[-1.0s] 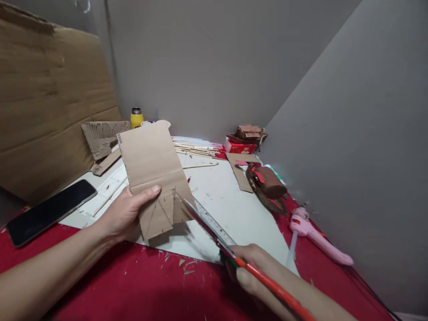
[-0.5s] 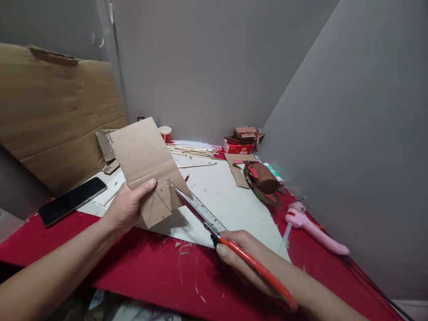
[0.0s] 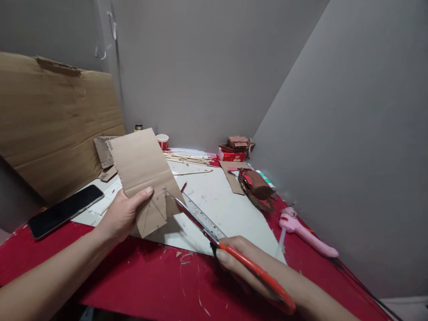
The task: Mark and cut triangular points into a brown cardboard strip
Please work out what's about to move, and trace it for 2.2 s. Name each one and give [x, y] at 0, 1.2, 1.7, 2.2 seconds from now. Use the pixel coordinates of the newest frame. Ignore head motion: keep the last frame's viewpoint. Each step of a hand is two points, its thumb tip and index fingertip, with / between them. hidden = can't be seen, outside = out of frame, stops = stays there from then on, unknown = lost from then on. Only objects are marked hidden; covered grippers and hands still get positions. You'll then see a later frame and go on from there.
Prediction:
brown cardboard piece with marked triangles: [146, 177] [150, 180] [151, 183] [152, 186]
left hand: [157, 187]/[151, 174] [157, 189]/[160, 185] [159, 191]/[163, 182] [160, 193]/[166, 189]

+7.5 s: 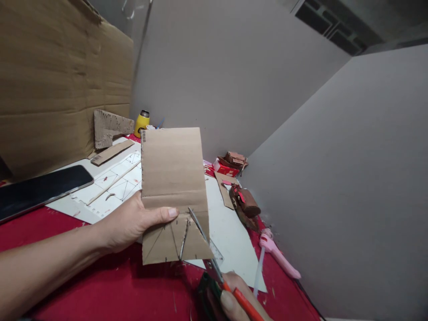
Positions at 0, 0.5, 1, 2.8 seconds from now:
brown cardboard piece with marked triangles: [174, 192] [157, 167] [156, 169] [155, 180]
scissors with orange and green handles: [221, 279] [215, 276] [209, 273] [202, 270]
left hand: [183, 211]/[185, 195] [172, 185]/[165, 165] [174, 193]/[170, 176] [178, 199]/[169, 177]

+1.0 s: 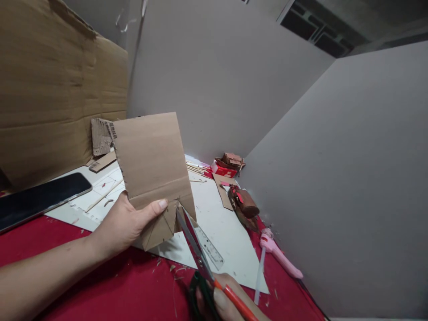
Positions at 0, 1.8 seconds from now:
brown cardboard piece with marked triangles: [152, 174] [151, 185]
right hand: [214, 286]/[212, 314] [199, 285]/[191, 305]

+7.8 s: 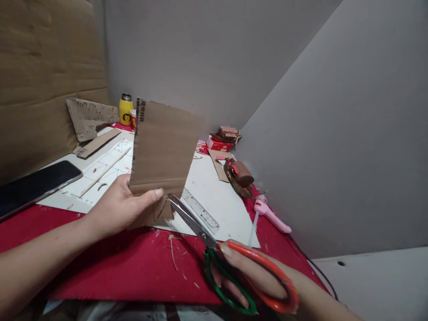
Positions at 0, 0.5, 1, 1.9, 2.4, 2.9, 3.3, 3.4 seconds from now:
brown cardboard piece with marked triangles: [163, 160] [158, 170] [153, 174] [154, 174] [155, 176] [155, 174] [157, 172] [154, 168]
left hand: [173, 190]/[167, 179] [171, 189]/[168, 177] [163, 186]/[168, 181] [157, 182]/[167, 180] [160, 182]/[169, 177] [159, 181]/[168, 177] [160, 176]/[170, 173] [161, 176]/[169, 169]
right hand: [219, 241]/[223, 290] [218, 240]/[218, 292] [215, 258]/[233, 283] [213, 265]/[229, 272] [207, 254]/[215, 264] [206, 250]/[213, 267] [216, 263]/[213, 267] [216, 264]/[212, 274]

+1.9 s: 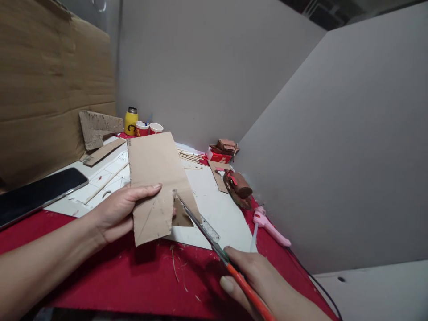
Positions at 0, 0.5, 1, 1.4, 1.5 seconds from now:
scissors with orange and green handles: [224, 258] [214, 250] [212, 250] [216, 254] [216, 255]
left hand: [162, 190]/[171, 189] [165, 191]/[173, 186] [164, 189]/[172, 186] [166, 185]/[174, 183] [168, 185]/[174, 179]
right hand: [215, 275]/[230, 284] [209, 264]/[216, 275] [209, 257]/[215, 277] [218, 273]/[215, 278] [218, 273]/[214, 285]

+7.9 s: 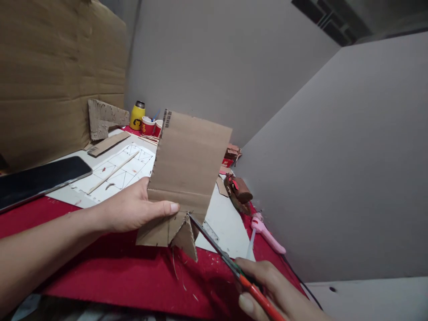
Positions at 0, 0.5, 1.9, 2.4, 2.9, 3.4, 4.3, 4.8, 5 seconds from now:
brown cardboard piece with marked triangles: [185, 181] [185, 181] [164, 163] [156, 159] [149, 156] [147, 156] [149, 165] stops
scissors with orange and green handles: hidden [240, 278] hidden hidden hidden [202, 248] [196, 240] stops
left hand: [190, 208]/[194, 192] [186, 211]/[193, 192] [176, 178]/[177, 165] [171, 172]/[166, 153] [168, 168]/[159, 150] [168, 167]/[161, 152] [172, 175]/[165, 161] stops

